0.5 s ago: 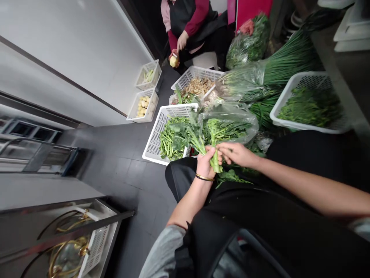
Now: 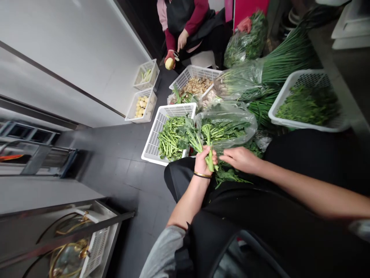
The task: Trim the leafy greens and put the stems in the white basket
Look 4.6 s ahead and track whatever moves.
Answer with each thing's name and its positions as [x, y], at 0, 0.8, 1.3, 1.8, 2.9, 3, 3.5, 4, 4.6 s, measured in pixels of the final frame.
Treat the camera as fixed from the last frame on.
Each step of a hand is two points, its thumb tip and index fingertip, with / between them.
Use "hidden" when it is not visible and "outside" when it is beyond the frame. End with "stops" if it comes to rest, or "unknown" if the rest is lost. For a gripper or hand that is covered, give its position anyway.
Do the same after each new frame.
bunch of leafy green stalks: [205, 141] [209, 138] [209, 142] hidden [206, 134] [210, 134] [211, 138] [199, 139] [202, 139]
left hand: [213, 147]/[210, 150] [220, 150]/[214, 151] [214, 147]/[212, 152] unknown
right hand: [223, 157]/[231, 162] [224, 144]/[231, 148] [229, 157]/[240, 161] [240, 127]/[238, 128] [222, 143]/[229, 150] [218, 137]/[226, 146] [222, 140]/[225, 144] [240, 166]/[246, 165] [220, 162]/[227, 165]

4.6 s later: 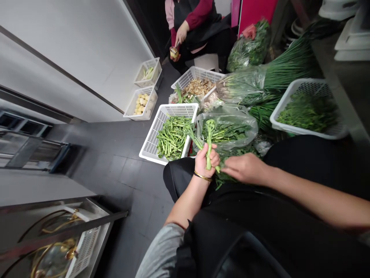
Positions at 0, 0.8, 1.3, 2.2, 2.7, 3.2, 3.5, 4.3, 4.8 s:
bunch of leafy green stalks: [206, 139] [217, 138] [213, 139] [164, 124] [211, 133] [217, 139] [218, 136] [219, 144] [215, 148]
left hand: [209, 143]/[217, 149] [224, 149]/[226, 151] [211, 146]/[220, 150] [167, 125]/[172, 125] [212, 140]/[218, 144] [217, 143]/[221, 149] [223, 147]/[221, 145] [224, 147]/[222, 147] [217, 148]/[223, 152]
right hand: [223, 163]/[230, 167] [242, 160]/[240, 155] [231, 153]/[233, 156] [239, 161]/[233, 152] [214, 135]/[217, 138] unknown

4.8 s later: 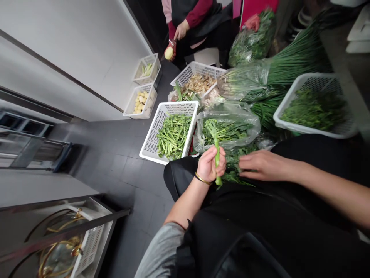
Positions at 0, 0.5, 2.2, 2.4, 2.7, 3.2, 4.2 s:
bunch of leafy green stalks: [216, 148] [218, 150] [165, 134] hidden hidden hidden hidden
left hand: [218, 149]/[224, 153] [218, 145]/[222, 145] [171, 133]/[171, 132] [169, 132]/[168, 130] [178, 139]/[171, 133] [170, 143]/[166, 136] [178, 155]/[179, 153]
right hand: [241, 170]/[245, 168] [228, 149]/[234, 152] [295, 102]/[315, 99] [263, 118]/[266, 106] [225, 133]/[224, 132] unknown

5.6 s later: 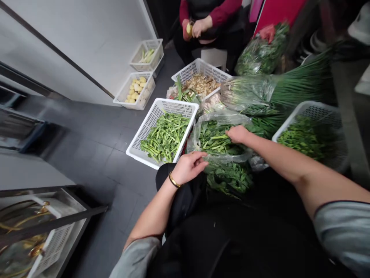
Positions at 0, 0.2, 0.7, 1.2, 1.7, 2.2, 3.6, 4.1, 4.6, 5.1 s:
bunch of leafy flowering stalks: [220, 139] [215, 139] [216, 140] [211, 135] [212, 135] [181, 141] [172, 145] [172, 143] [176, 142] [186, 147]
left hand: [207, 162]/[209, 155] [209, 150]/[206, 135] [215, 141]/[220, 146] [209, 138]/[210, 145] [210, 143]/[217, 148] [183, 152]/[193, 147] [172, 150]/[183, 148] [170, 150]/[183, 147] [176, 153]/[189, 150] [190, 166]/[199, 159]
right hand: [232, 138]/[229, 135] [230, 136]/[224, 133] [222, 132]/[219, 132] [226, 133]/[228, 136] [222, 138]/[217, 143] [228, 146]/[219, 139] [238, 183]/[237, 175] [224, 187]/[225, 180] [223, 185]/[221, 181] [214, 179]/[222, 176]

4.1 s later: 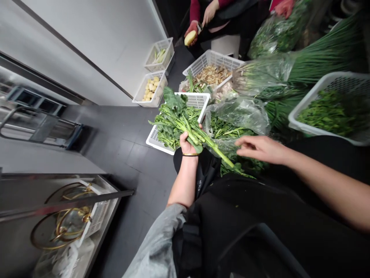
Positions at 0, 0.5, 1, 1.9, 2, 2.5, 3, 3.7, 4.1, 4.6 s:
bunch of leafy flowering stalks: [186, 125] [189, 123] [199, 127] [194, 129] [193, 131] [194, 127] [197, 132] [195, 128] [205, 140] [207, 136]
left hand: [185, 129]/[196, 127] [189, 130]/[201, 128] [202, 139]/[210, 135] [192, 131]/[203, 128] [191, 131]/[200, 129] [194, 130]/[207, 127] [198, 131]/[205, 130] [201, 134]/[207, 134] [208, 149]/[220, 144] [209, 152]/[219, 146]
right hand: [234, 156]/[235, 153] [232, 153]/[232, 154] [225, 153]/[232, 151] [220, 147]/[222, 151] [222, 151]/[220, 152] [224, 147]/[223, 145] [229, 155]/[231, 146] [223, 138]/[231, 141] [223, 126]/[226, 129] [218, 127]/[224, 133]

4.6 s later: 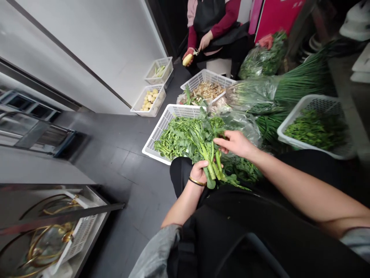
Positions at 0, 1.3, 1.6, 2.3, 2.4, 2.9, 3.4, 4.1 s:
bunch of leafy flowering stalks: [205, 147] [167, 135] [163, 129] [201, 143] [194, 142] [205, 144] [205, 141] [203, 139]
thick green stalk with florets: hidden hidden hidden [221, 138] [230, 135] [220, 137] [215, 132] [213, 132]
left hand: [207, 162]/[217, 157] [175, 140]/[179, 137] [176, 134]/[177, 137] [216, 156]/[212, 151] [205, 151]/[206, 153] [215, 155]/[211, 150] [212, 151]/[213, 154] [209, 151]/[208, 152]
right hand: [215, 139]/[221, 144] [298, 117]/[307, 122] [262, 128]/[267, 125] [218, 149]/[226, 153] [228, 141]/[233, 148] [214, 146]/[220, 156] [224, 170]/[224, 173] [239, 174]/[247, 176]

